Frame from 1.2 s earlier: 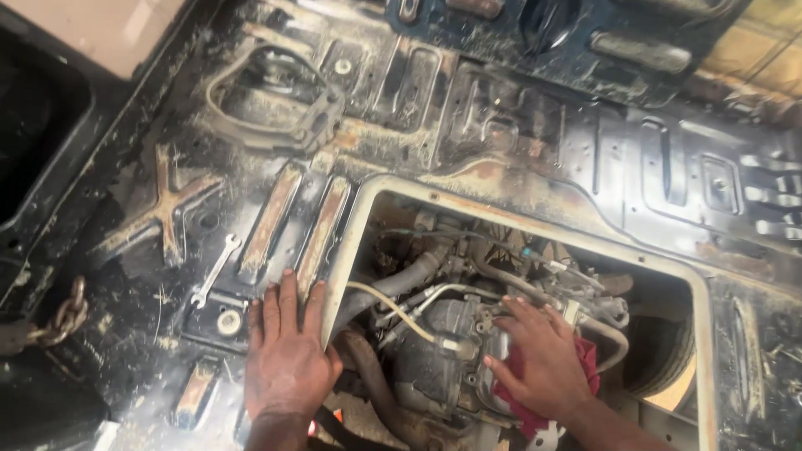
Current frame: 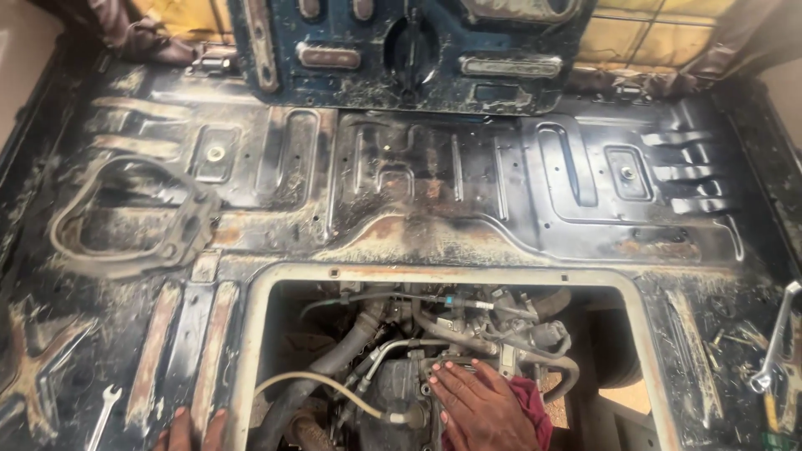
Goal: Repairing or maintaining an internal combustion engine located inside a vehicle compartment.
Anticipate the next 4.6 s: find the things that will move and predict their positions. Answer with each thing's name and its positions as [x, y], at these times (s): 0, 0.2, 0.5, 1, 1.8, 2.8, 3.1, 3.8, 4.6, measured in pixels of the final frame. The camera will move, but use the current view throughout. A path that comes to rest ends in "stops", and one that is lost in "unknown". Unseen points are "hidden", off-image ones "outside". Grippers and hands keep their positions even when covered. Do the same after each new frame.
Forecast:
red cloth rag: [504, 420] [503, 424] [505, 425] [501, 433] [489, 441] [497, 444] [497, 441] [498, 437] [503, 431]

